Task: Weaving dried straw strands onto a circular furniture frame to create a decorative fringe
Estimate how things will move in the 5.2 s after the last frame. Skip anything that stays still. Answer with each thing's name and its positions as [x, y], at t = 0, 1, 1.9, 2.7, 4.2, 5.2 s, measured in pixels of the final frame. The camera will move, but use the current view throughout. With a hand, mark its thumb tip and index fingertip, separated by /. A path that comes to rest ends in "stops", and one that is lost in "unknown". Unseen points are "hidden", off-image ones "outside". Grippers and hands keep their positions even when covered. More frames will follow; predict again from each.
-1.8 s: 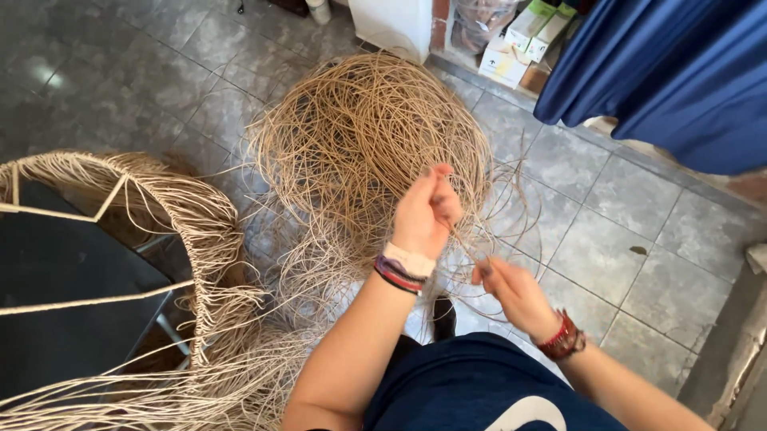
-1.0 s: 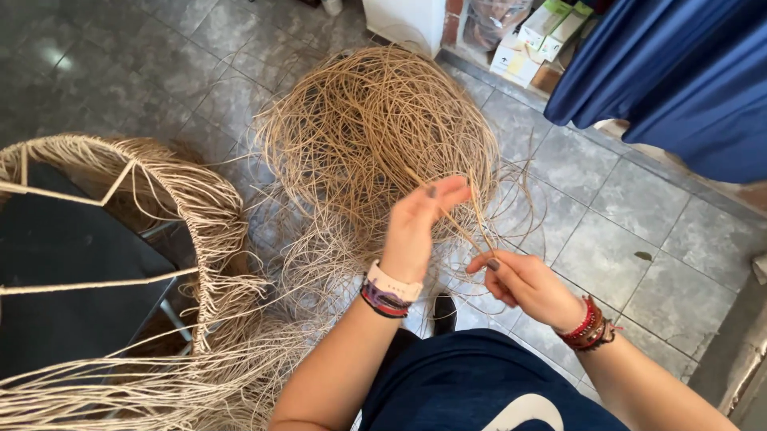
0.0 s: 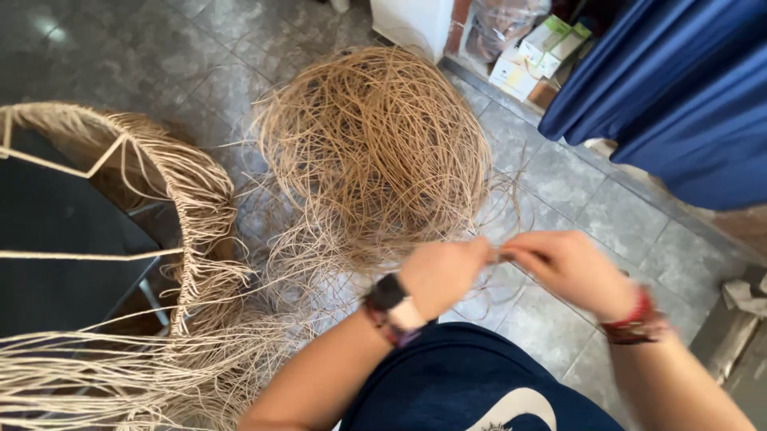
dried straw strand: [496, 253] [260, 320] [96, 362] [72, 325] [4, 309] [9, 276]
left hand: [485, 260]/[479, 258] [270, 351]/[233, 302] [119, 380]/[66, 372] [91, 374]/[106, 378] [50, 289]/outside [19, 279]/[4, 290]
right hand: [510, 257]/[501, 256] [281, 316]/[285, 305] [98, 334]/[119, 330] [58, 263]/[68, 271] [3, 290]/[12, 283] [15, 273]/[4, 278]

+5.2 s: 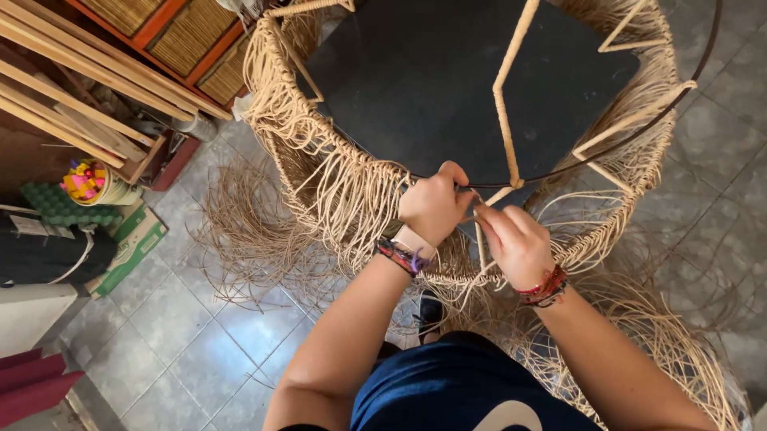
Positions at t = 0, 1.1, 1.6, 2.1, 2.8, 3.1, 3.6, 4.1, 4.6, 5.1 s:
dried straw strand: [476, 201] [446, 226] [445, 226] [432, 230] [430, 251] [428, 249] [429, 241] [428, 244] [424, 228] [417, 224]
left hand: [469, 196]/[459, 185] [440, 282]/[451, 273] [453, 305]/[471, 315] [461, 290]/[463, 309] [436, 317]/[442, 333] [452, 311]/[438, 327] [441, 320]/[451, 327] [448, 285]/[446, 313] [444, 330]/[440, 345] [421, 253]/[414, 251]
right hand: [481, 218]/[476, 212] [449, 234]/[452, 235] [447, 224]/[448, 229] [442, 226]/[439, 229] [436, 224]/[433, 229] [437, 223]/[435, 228] [436, 224]/[434, 227] [434, 223]/[430, 227] [431, 223]/[427, 225] [423, 225]/[416, 229]

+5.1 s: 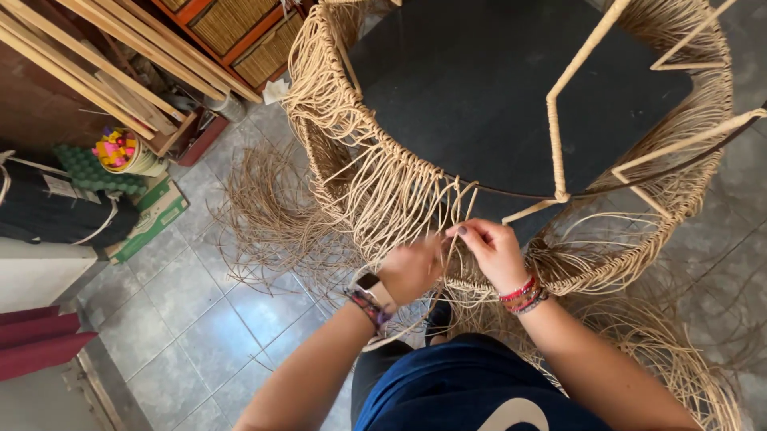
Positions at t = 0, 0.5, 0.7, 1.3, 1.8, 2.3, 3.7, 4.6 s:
dried straw strand: [453, 227] [477, 181] [478, 176] [468, 197] [460, 226] [425, 231] hidden hidden
left hand: [449, 257]/[441, 254] [471, 168]/[471, 169] [474, 153]/[478, 152] [442, 155]/[454, 157] [462, 271]/[484, 267] [314, 273]/[323, 246] outside outside
right hand: [458, 229]/[450, 232] [488, 217]/[473, 216] [485, 225]/[471, 224] [476, 256]/[461, 256] [474, 194]/[471, 185] [466, 214]/[482, 182] outside outside

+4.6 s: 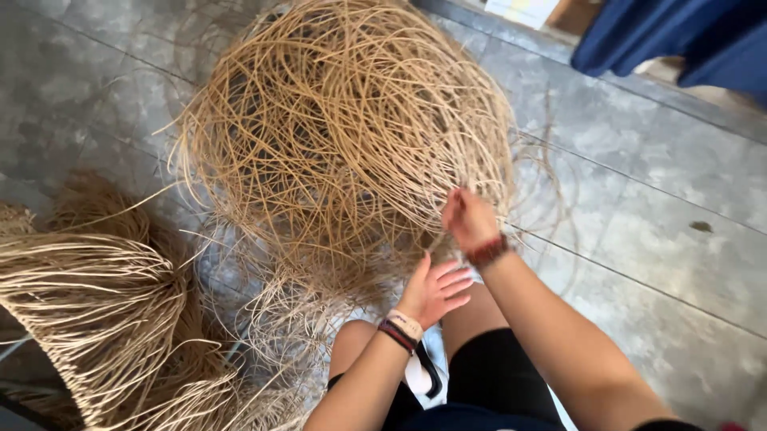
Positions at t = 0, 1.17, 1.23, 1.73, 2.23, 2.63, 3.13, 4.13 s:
dried straw strand: [458, 192] outside outside outside outside outside outside outside
left hand: [426, 253]/[459, 262] [620, 367]/[655, 351] [689, 421]/[689, 388] outside outside [707, 429]/[762, 393] outside [575, 350]/[591, 368]
right hand: [459, 189]/[452, 193] outside outside [724, 376]/[627, 369] outside outside outside outside

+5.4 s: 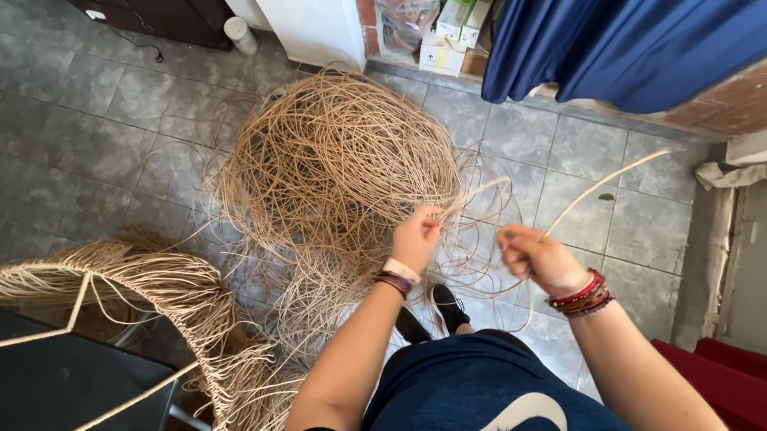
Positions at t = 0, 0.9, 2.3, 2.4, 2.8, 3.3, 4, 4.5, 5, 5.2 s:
dried straw strand: [515, 266] [503, 278] [489, 264] [491, 252] [477, 257] [470, 254] [509, 277] [496, 248] [421, 261] [388, 325]
left hand: [435, 228]/[440, 215] [432, 211]/[450, 208] [454, 293]/[455, 292] [455, 262]/[462, 247] [385, 175]/[410, 175] [447, 210]/[482, 212] [512, 291]/[524, 241] [420, 294]/[403, 239] [358, 349]/[340, 335] [401, 349]/[378, 321]
right hand: [509, 237]/[501, 246] [493, 266]/[473, 275] [500, 192]/[481, 198] [492, 215]/[477, 225] [489, 261]/[477, 274] [479, 264]/[464, 279] [507, 267]/[506, 272] [575, 242]/[564, 243] [479, 224]/[483, 228] [400, 319]/[401, 309]

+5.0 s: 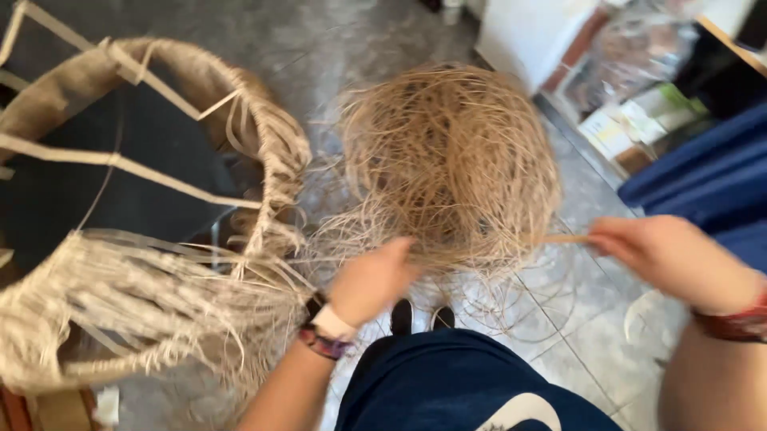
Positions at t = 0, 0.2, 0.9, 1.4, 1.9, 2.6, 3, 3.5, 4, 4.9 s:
dried straw strand: [515, 242] [454, 266] [263, 282] [193, 293] [164, 254] [159, 232] [162, 240] [185, 223] [114, 209] [130, 181]
left hand: [412, 268]/[406, 248] [453, 289]/[448, 258] [210, 354]/[217, 348] [170, 364]/[184, 366] [166, 293]/[172, 301] [139, 281]/[145, 279] [137, 289]/[144, 287] [126, 272]/[133, 266] [159, 221]/[107, 210] [127, 186]/[121, 189]
right hand: [588, 249]/[587, 256] [468, 268]/[470, 264] [324, 223]/[335, 227] [237, 231]/[256, 232] [178, 205]/[181, 214] [179, 181]/[179, 195] [188, 181]/[186, 196] [183, 170]/[175, 178] [115, 189]/[121, 190] [139, 184]/[131, 184]

